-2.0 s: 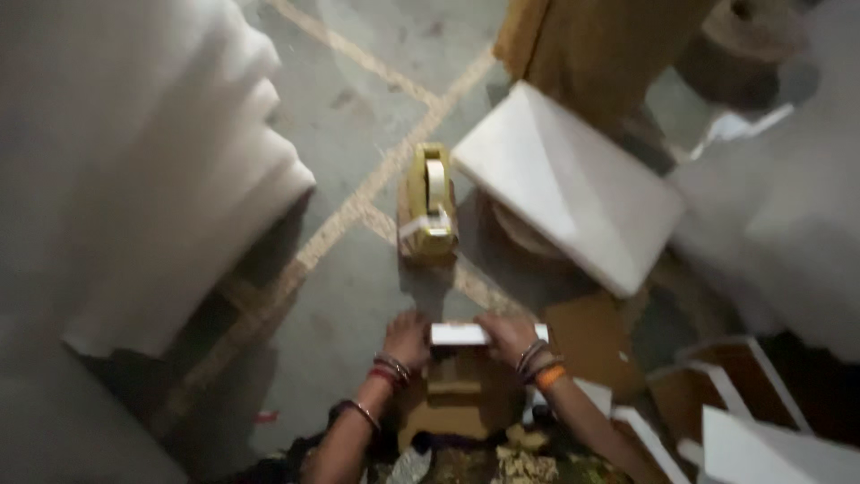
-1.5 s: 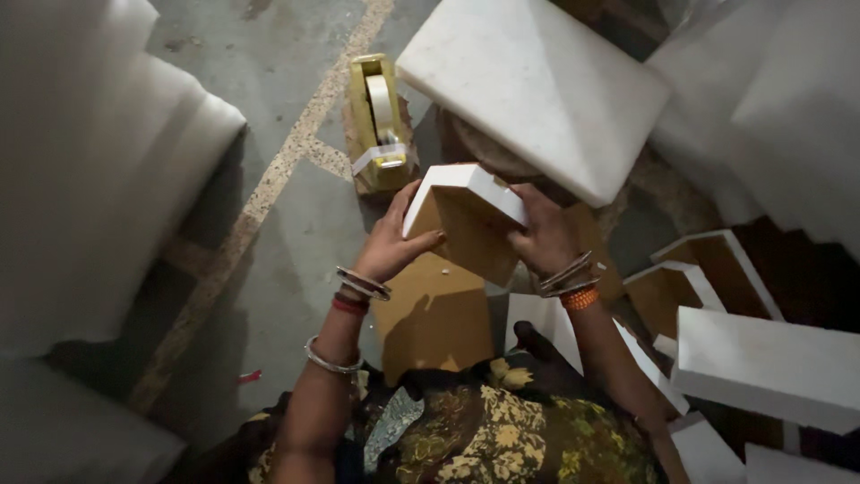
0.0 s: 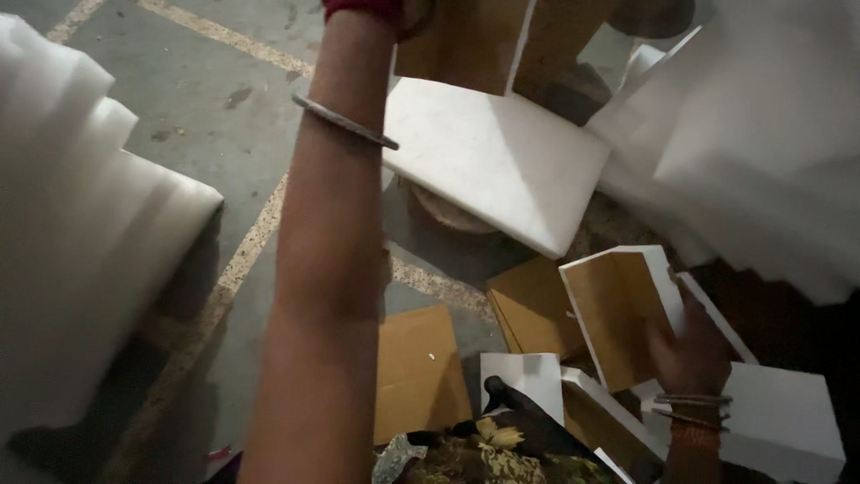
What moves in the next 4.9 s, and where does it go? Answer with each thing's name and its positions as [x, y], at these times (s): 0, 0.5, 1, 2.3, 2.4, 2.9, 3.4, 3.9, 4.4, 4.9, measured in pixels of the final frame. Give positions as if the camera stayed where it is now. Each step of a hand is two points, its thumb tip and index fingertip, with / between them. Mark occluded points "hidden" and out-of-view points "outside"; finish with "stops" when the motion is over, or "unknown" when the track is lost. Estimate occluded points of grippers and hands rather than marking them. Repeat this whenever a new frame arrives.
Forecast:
cardboard-lined foam corner piece: hidden [412, 140] [323, 328] [335, 308] [332, 302] [336, 293] [335, 294] [324, 301] [334, 327] [336, 323]
cardboard-lined foam corner piece: [621, 312] [649, 298] [735, 298] [665, 302] stops
right hand: [650, 319]/[681, 280] [677, 296]/[705, 255] [774, 307]/[780, 268] [357, 200]/[357, 205] [367, 221]/[365, 224] [380, 282]/[377, 282] [391, 277]/[380, 232] [353, 245]/[349, 194] [381, 293]/[374, 257] [391, 317]/[386, 285]

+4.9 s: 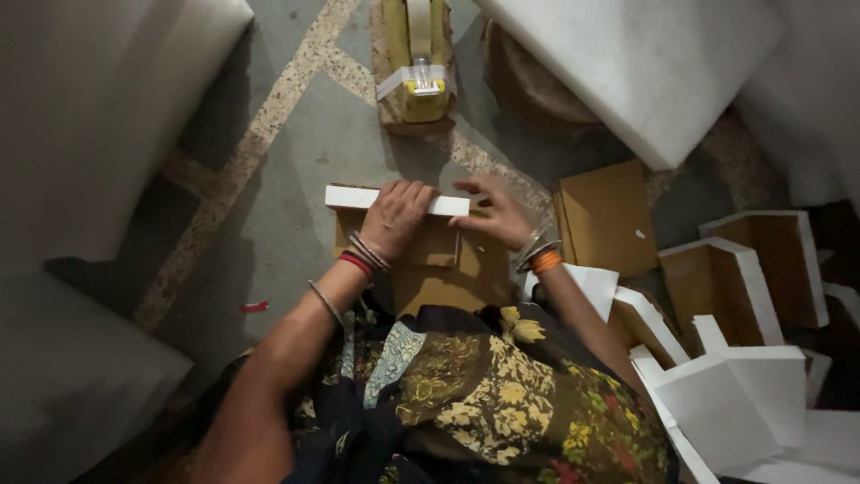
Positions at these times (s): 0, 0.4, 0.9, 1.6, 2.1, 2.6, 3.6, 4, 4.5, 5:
cardboard-lined foam corner piece: [400, 222] [395, 233] outside [754, 302] stops
white foam corner piece: [822, 450] [822, 450] [822, 450] outside [470, 216] [477, 227] [460, 224] [448, 219] [436, 208] [428, 200]
brown cardboard sheet: [453, 280] [453, 280] [453, 280] [468, 265] [453, 167] [450, 185] [445, 175] [437, 172] [432, 164] [433, 158]
left hand: [427, 206]/[433, 193] [419, 228]/[442, 191] [427, 257]/[433, 209] [413, 256]/[409, 219] [402, 210]/[384, 165] [417, 204]/[418, 177] [441, 227]/[435, 190] [440, 218]/[432, 186] [426, 203]/[427, 178] [431, 194]/[423, 163]
right hand: [459, 227]/[460, 191] [461, 236]/[455, 209] outside [841, 395]/outside [512, 261]/[500, 235] [478, 268]/[450, 263] [491, 209]/[495, 148] [481, 208]/[486, 141] [470, 204]/[475, 172] [482, 141]/[472, 126]

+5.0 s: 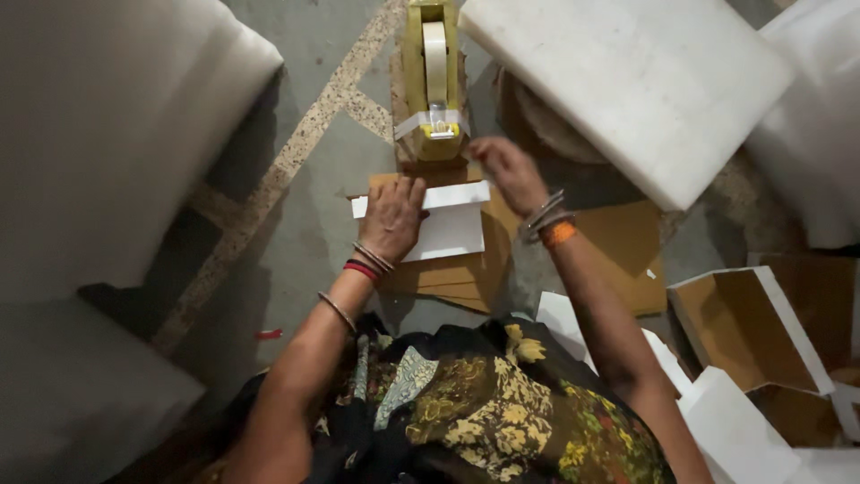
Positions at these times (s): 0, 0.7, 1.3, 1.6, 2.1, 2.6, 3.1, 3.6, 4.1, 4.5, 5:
white foam corner piece: [423, 218] [429, 217] [426, 218] [425, 219] [431, 217] [432, 217] [430, 202] [433, 204] [427, 200] [431, 198] [415, 194]
brown cardboard sheet: [618, 255] [618, 255] [612, 246] [609, 242] [617, 240] [506, 253] [426, 251] [433, 243] [420, 240] [423, 242] [422, 232]
left hand: [427, 213]/[420, 184] [427, 216]/[421, 186] [425, 217]/[418, 187] [423, 216]/[417, 188] [430, 210]/[423, 182] [430, 215]/[427, 191] [437, 214]/[430, 182] [422, 219]/[421, 195] [361, 176]/[364, 166] [359, 179]/[388, 185] [438, 201]/[417, 176]
right hand: [476, 164]/[467, 150] [589, 255]/[621, 237] [574, 267]/[625, 238] [578, 273]/[623, 232] [597, 258]/[613, 238] [538, 270]/[527, 250] [439, 279]/[426, 257] [465, 234]/[477, 212] [477, 208]/[477, 180] [476, 207]/[477, 160] [471, 203]/[467, 168]

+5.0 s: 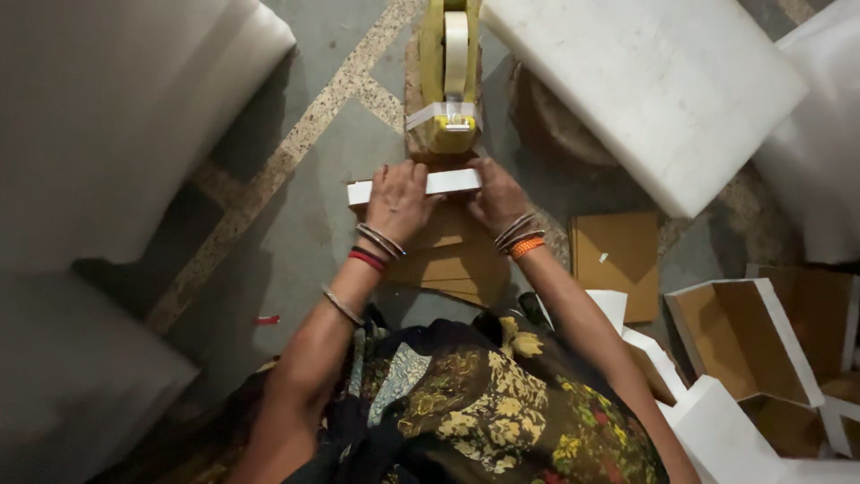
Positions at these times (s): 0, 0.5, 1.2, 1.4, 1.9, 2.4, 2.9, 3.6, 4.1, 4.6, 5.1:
white foam corner piece: [419, 187] [419, 189] [418, 182] [418, 182] [417, 180] [418, 186] [414, 205] [425, 216] [426, 221] [466, 212] [470, 212]
brown cardboard sheet: [427, 223] [431, 225] [431, 221] [431, 221] [431, 218] [429, 223] [430, 240] [434, 251] [434, 258] [460, 250] [471, 250]
left hand: [442, 195]/[423, 169] [423, 194]/[425, 169] [421, 188]/[423, 168] [424, 193]/[424, 167] [425, 189]/[425, 165] [421, 197]/[428, 168] [420, 208]/[427, 183] [429, 220]/[438, 199] [431, 223]/[439, 208] [408, 220]/[421, 192] [417, 227]/[431, 192]
right hand: [475, 199]/[473, 164] [496, 126]/[489, 116] [472, 208]/[471, 205] [468, 199]/[467, 196] [468, 197]/[476, 189] [475, 193]/[495, 127] [464, 168]/[486, 114] [473, 195]/[480, 159] [496, 201]/[497, 168] [545, 232]/[519, 195] [473, 128]/[469, 128]

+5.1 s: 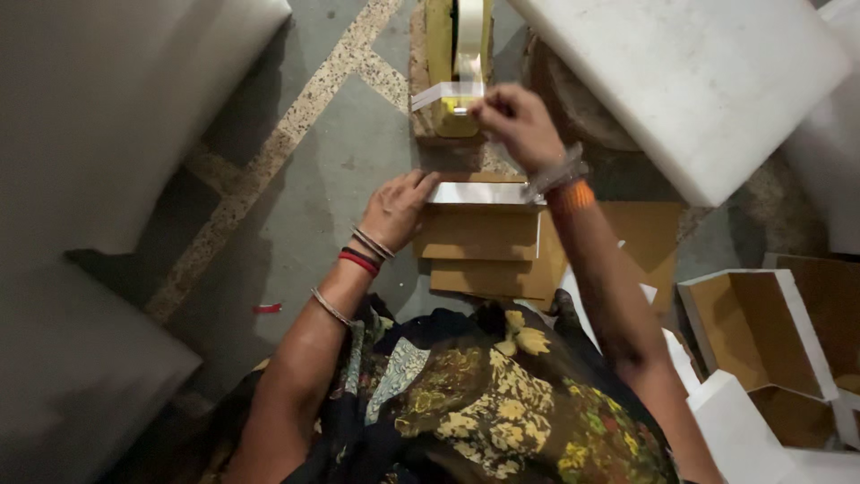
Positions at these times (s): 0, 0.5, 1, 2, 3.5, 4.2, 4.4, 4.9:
white foam corner piece: [477, 195] [506, 171] [505, 162] [509, 195] [494, 174] [444, 194] [437, 195] [439, 207]
brown cardboard sheet: [477, 234] [507, 215] [512, 205] [495, 233] [496, 223] [467, 226] [466, 223] [454, 240]
stack of brown cardboard sheets: [494, 274] [494, 274] [494, 274] [494, 274] [494, 274] [516, 247] [514, 241] [445, 259]
left hand: [421, 210]/[436, 174] [449, 181]/[455, 146] [468, 190]/[448, 165] [442, 213]/[452, 181] [463, 222]/[444, 180] [449, 203]/[456, 168] [440, 206]/[455, 178] [443, 221]/[461, 189]
right hand: [481, 106]/[477, 105] [463, 205]/[459, 198] [464, 203]/[463, 196] [466, 156]/[488, 99] [543, 222]/[546, 178] [530, 253]/[543, 228] [530, 248]/[576, 219] [504, 252]/[528, 215]

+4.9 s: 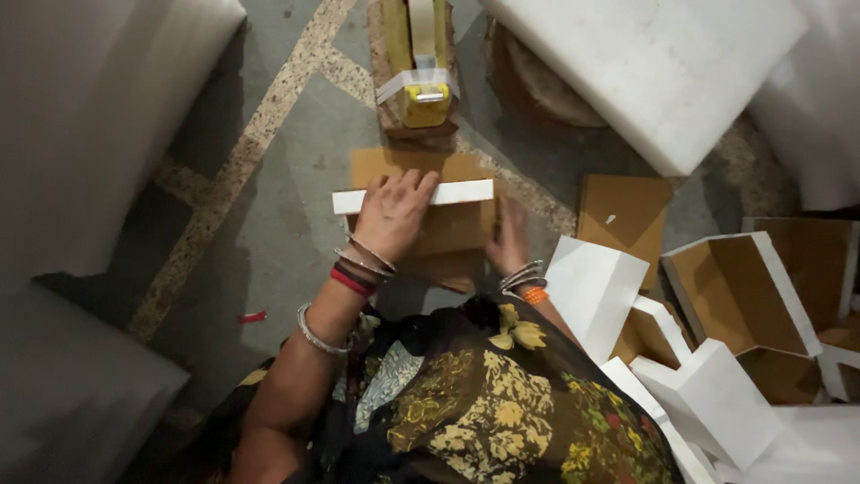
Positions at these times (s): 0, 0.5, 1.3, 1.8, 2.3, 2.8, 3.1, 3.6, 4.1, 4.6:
white foam corner piece: [414, 196] [399, 192] [384, 169] [383, 158] [388, 159] [388, 165] [390, 166] [394, 168] [433, 166] [429, 160]
brown cardboard sheet: [433, 229] [415, 227] [407, 204] [407, 196] [409, 197] [409, 202] [409, 204] [409, 208] [429, 203] [431, 199]
stack of brown cardboard sheets: [427, 249] [389, 241] stops
left hand: [420, 210]/[435, 176] [411, 195]/[420, 166] [393, 176]/[392, 149] [392, 166]/[393, 144] [396, 163]/[398, 143] [396, 162]/[398, 150] [399, 169]/[404, 151] [402, 174]/[409, 156] [375, 170]/[388, 148] [381, 184]/[390, 149]
right hand: [489, 236]/[510, 197] [453, 216]/[454, 161] [455, 58]/[446, 64] [445, 178]/[441, 174] [459, 162]/[467, 154] [439, 126]/[449, 71] [444, 144]/[463, 96] [473, 143]/[481, 111] [505, 182]/[479, 145] [439, 95]/[437, 94]

